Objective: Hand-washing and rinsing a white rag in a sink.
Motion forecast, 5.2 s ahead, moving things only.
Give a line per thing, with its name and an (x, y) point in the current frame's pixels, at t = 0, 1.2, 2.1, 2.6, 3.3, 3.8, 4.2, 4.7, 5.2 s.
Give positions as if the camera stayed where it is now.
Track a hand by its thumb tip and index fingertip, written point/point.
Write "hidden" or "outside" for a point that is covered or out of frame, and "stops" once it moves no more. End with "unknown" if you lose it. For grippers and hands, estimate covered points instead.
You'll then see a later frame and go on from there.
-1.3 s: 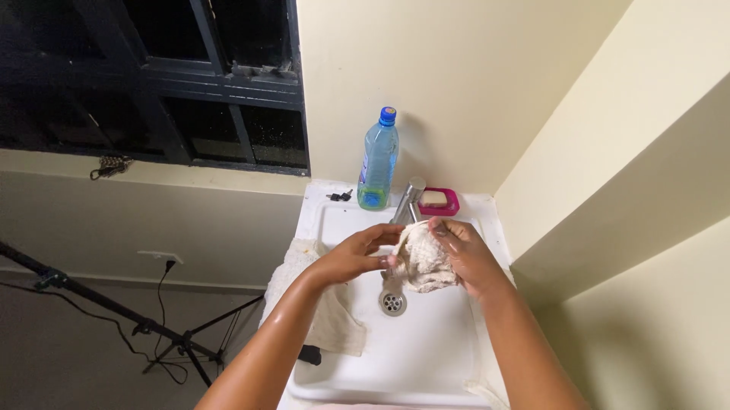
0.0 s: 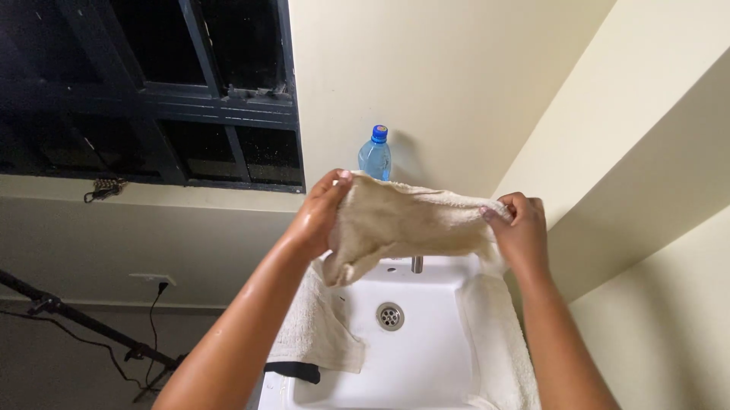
frayed white rag: (411, 223) (522, 289) (471, 327) (465, 335) (461, 337) (476, 338) stops
left hand: (347, 171)/(360, 180) (518, 263)/(514, 247) (462, 291)/(465, 277) (476, 292)/(468, 286) (483, 314)/(495, 299) (432, 331)/(431, 293) (379, 316)/(376, 293) (328, 308)/(314, 268) (332, 338)/(316, 292)
right hand: (480, 218)/(501, 209) (561, 239)/(555, 239) (551, 334)/(565, 330) (485, 369)/(486, 351) (454, 345)/(490, 305) (465, 375)/(497, 322) (448, 338)/(473, 293) (454, 332)/(472, 295) (454, 358)/(474, 319)

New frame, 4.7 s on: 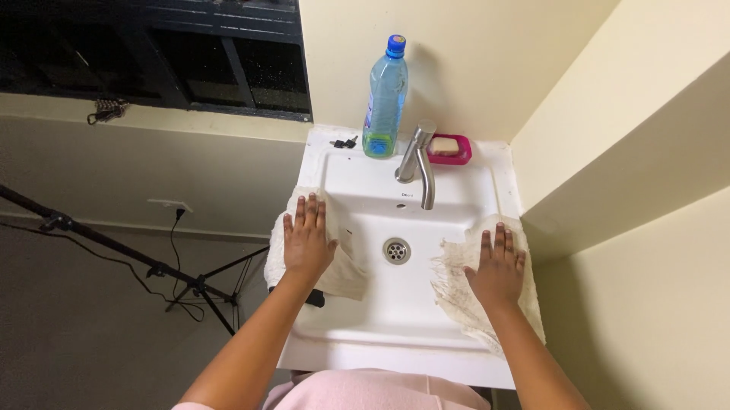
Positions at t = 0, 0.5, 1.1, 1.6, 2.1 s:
left hand: (335, 240)/(320, 199) (339, 269)/(322, 223) (396, 300)/(371, 276) (396, 294)/(369, 283) (394, 297)/(366, 293)
right hand: (465, 267)/(487, 230) (464, 291)/(488, 254) (426, 307)/(443, 287) (429, 304)/(451, 336) (431, 306)/(450, 336)

